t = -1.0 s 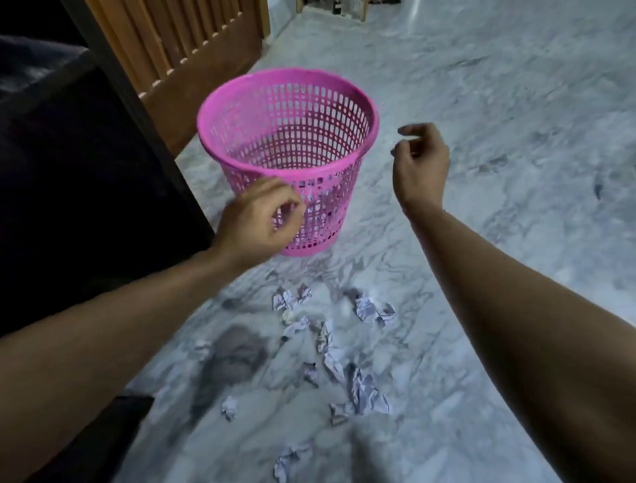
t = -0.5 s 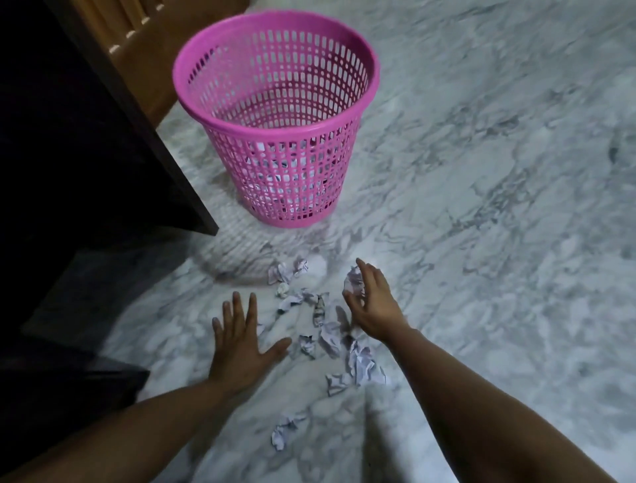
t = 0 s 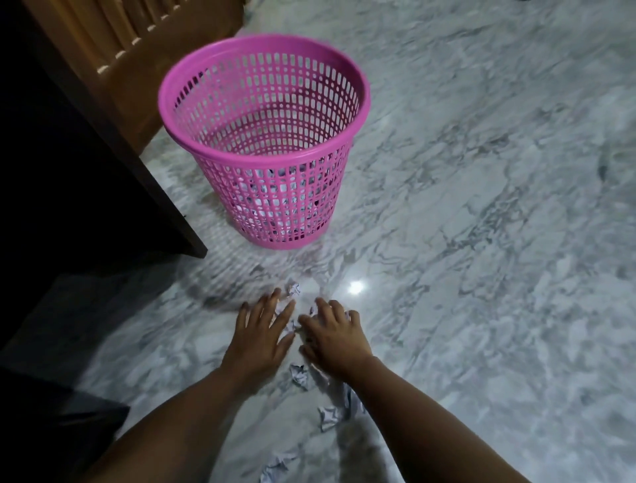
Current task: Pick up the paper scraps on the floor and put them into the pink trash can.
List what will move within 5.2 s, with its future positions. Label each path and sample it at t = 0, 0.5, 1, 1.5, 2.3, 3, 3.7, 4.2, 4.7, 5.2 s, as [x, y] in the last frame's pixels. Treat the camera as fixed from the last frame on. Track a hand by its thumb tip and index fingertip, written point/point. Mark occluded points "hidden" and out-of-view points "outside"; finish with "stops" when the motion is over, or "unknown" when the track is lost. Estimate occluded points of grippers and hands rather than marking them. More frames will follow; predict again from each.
twisted paper scrap: [291, 325] [292, 327] [299, 324] outside hidden hidden hidden hidden hidden hidden
long crumpled paper scrap: [322, 360] [325, 355] [344, 311] outside hidden hidden hidden hidden hidden hidden
large crumpled paper scrap: [353, 400] [353, 400] [353, 400] [353, 400] [353, 401] hidden hidden hidden hidden [345, 18]
curved crumpled paper scrap: [276, 468] [276, 468] [276, 468] [276, 468] [276, 468] [292, 453] [264, 384] [247, 342] [273, 328] [233, 44]
left hand: [292, 333]/[290, 301] [289, 335]/[286, 322] [294, 318]/[292, 317] outside [238, 424]/[229, 364] outside/[290, 448] [325, 398]/[305, 369] [252, 341]/[250, 328] [277, 332]/[267, 340] [240, 25]/[253, 56]
right hand: [303, 347]/[306, 319] [316, 320]/[324, 316] [348, 280]/[358, 292] outside [354, 377]/[360, 349] [335, 374]/[336, 375] [332, 314]/[331, 320] [285, 297]/[293, 281] [330, 313]/[339, 313] [335, 15]/[331, 31]

